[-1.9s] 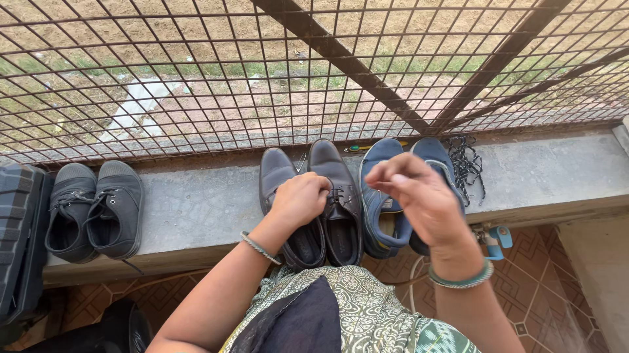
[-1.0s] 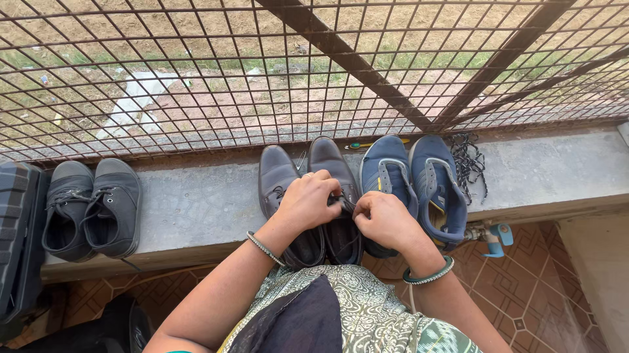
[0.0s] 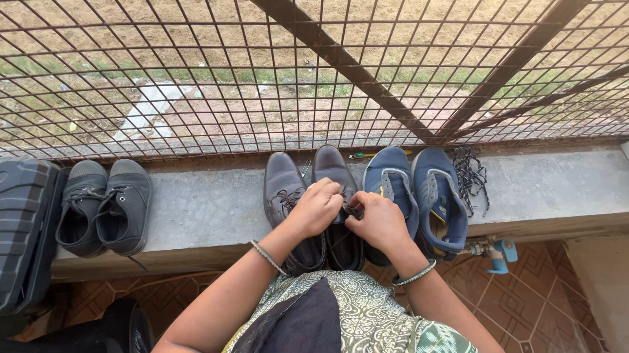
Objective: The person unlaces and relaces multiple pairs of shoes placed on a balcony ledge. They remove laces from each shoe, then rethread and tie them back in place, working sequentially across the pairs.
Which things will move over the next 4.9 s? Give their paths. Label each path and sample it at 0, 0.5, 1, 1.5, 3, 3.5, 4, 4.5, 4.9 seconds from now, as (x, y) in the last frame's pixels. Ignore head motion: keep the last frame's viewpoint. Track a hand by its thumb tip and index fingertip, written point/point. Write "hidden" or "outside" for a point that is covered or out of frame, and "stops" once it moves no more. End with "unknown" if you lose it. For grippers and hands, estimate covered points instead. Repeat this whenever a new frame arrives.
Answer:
thin dark shoelace: (347, 206) (349, 201) (343, 198) (340, 196) (345, 209) (337, 204) (340, 204) (331, 203) (332, 205)
left hand: (339, 196)/(340, 195) (342, 206)/(338, 200) (334, 194)/(338, 199) (334, 186)/(341, 197) (334, 224)/(337, 213) (300, 185)/(275, 191) (343, 224)/(329, 203) (325, 217)/(320, 210) (328, 220)/(321, 212)
right hand: (349, 220)/(355, 208) (353, 212)/(354, 202) (356, 214)/(353, 202) (341, 209)/(341, 196) (351, 221)/(357, 222) (368, 183)/(364, 193) (349, 213)/(343, 208) (348, 207)/(336, 202) (338, 217)/(339, 210)

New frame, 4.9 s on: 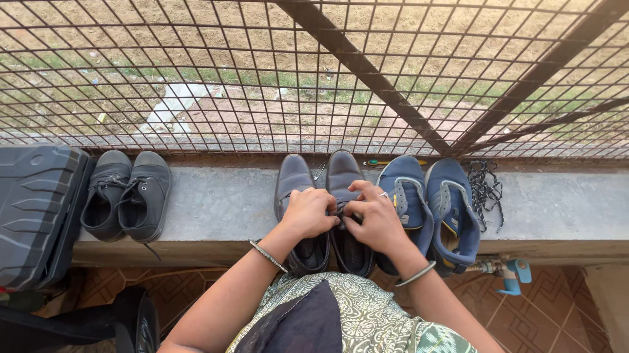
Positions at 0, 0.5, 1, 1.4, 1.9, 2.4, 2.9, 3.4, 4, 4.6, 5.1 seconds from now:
thin dark shoelace: (341, 210) (361, 205) (359, 206) (357, 211) (368, 214) (367, 207) (359, 202) (361, 206) (353, 207) (362, 204) (360, 232)
left hand: (337, 224)/(330, 216) (342, 224)/(348, 215) (360, 205)/(361, 200) (357, 208)/(361, 201) (340, 221)/(354, 204) (350, 208)/(362, 190) (352, 196)/(356, 187) (354, 197)/(364, 190) (343, 208)/(346, 202) (351, 194)/(351, 188) (371, 193)/(377, 193)
right hand: (346, 222)/(348, 216) (395, 208)/(390, 217) (365, 202)/(357, 208) (357, 220)/(354, 215) (375, 217)/(373, 217) (382, 197)/(374, 198) (366, 225)/(372, 218) (363, 208)/(365, 196) (359, 211)/(357, 208) (369, 207)/(364, 199) (355, 207)/(352, 201)

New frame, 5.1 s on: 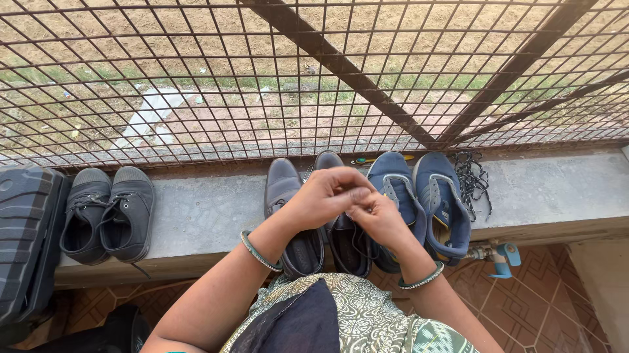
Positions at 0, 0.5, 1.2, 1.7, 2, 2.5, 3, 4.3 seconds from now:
thin dark shoelace: (357, 230) (359, 206) (347, 215) (352, 208) (352, 212) (356, 214) (347, 199) (348, 200)
left hand: (366, 192)/(371, 191) (344, 215)/(339, 210) (336, 219)/(337, 207) (342, 219)/(334, 217) (349, 220)/(346, 214) (353, 219)/(351, 214) (351, 199)/(344, 206) (342, 192)/(334, 194)
right hand: (349, 206)/(346, 200) (386, 182)/(374, 196) (351, 228)/(352, 211) (362, 215)/(357, 199) (352, 219)/(353, 206) (361, 190)/(348, 209) (353, 216)/(350, 201) (348, 221)/(348, 180)

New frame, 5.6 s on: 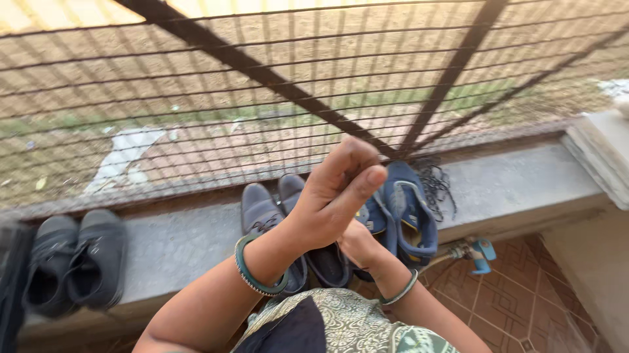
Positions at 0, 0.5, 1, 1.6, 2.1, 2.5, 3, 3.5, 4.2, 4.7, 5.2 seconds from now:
thin dark shoelace: hidden (422, 197) (440, 188) (440, 177) stops
thin dark shoelace: (263, 226) (263, 226) (263, 226) (263, 226) (263, 226) (268, 233) (262, 237) (266, 233) (258, 247) (270, 235) (273, 229)
left hand: (377, 177)/(375, 174) (435, 199)/(429, 195) (441, 222)/(443, 187) (369, 187)/(375, 178) (257, 259)/(243, 240) (255, 241)/(253, 239) (275, 277)/(279, 272) (268, 247)/(256, 240) (238, 295)/(240, 290) (267, 249)/(264, 234) (262, 234)/(261, 233)
right hand: (330, 217)/(314, 205) (446, 183)/(431, 172) (450, 175)/(446, 169) (372, 180)/(367, 172) (277, 251)/(269, 230) (273, 246)/(268, 231) (277, 247)/(265, 223) (271, 246)/(266, 234) (268, 245)/(268, 238) (275, 244)/(277, 236) (279, 242)/(278, 237)

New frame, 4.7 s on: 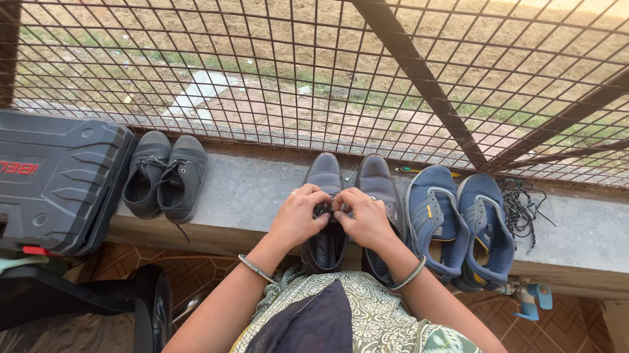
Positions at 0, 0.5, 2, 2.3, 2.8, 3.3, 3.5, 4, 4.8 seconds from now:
left hand: (325, 217)/(326, 203) (325, 202)/(323, 201) (314, 215)/(317, 197) (314, 213)/(316, 192) (313, 215)/(321, 199) (326, 223)/(326, 218) (344, 248)/(337, 244) (324, 215)/(323, 209) (327, 231)/(309, 229)
right hand: (334, 216)/(338, 209) (338, 214)/(337, 210) (339, 209)/(331, 194) (330, 209)/(327, 205) (329, 220)/(334, 214) (347, 238)/(351, 233) (343, 214)/(344, 212) (331, 214)/(339, 204) (341, 205)/(344, 202)

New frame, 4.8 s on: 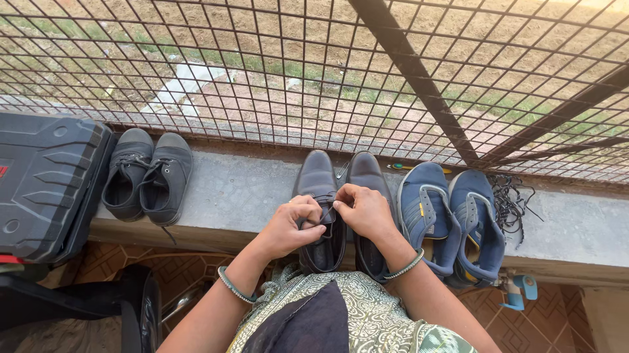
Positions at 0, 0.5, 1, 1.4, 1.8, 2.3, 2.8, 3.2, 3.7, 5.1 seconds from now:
thin dark shoelace: (327, 208) (326, 209) (317, 202) (323, 205) (325, 208) (334, 197) (325, 207) (329, 205) (333, 200) (329, 197)
left hand: (323, 231)/(305, 229) (320, 220)/(322, 223) (302, 188)/(306, 194) (317, 222)/(320, 202) (326, 196)/(322, 197) (340, 231)/(342, 227) (326, 208)/(323, 199) (329, 216)/(323, 209) (331, 214)/(328, 208) (322, 199)/(324, 193)
right hand: (336, 204)/(339, 200) (333, 208)/(333, 198) (323, 212)/(323, 198) (332, 208)/(332, 202) (347, 194)/(340, 183) (344, 194)/(341, 191) (353, 199)/(346, 194) (339, 213)/(329, 198) (348, 208)/(331, 188) (336, 210)/(333, 188)

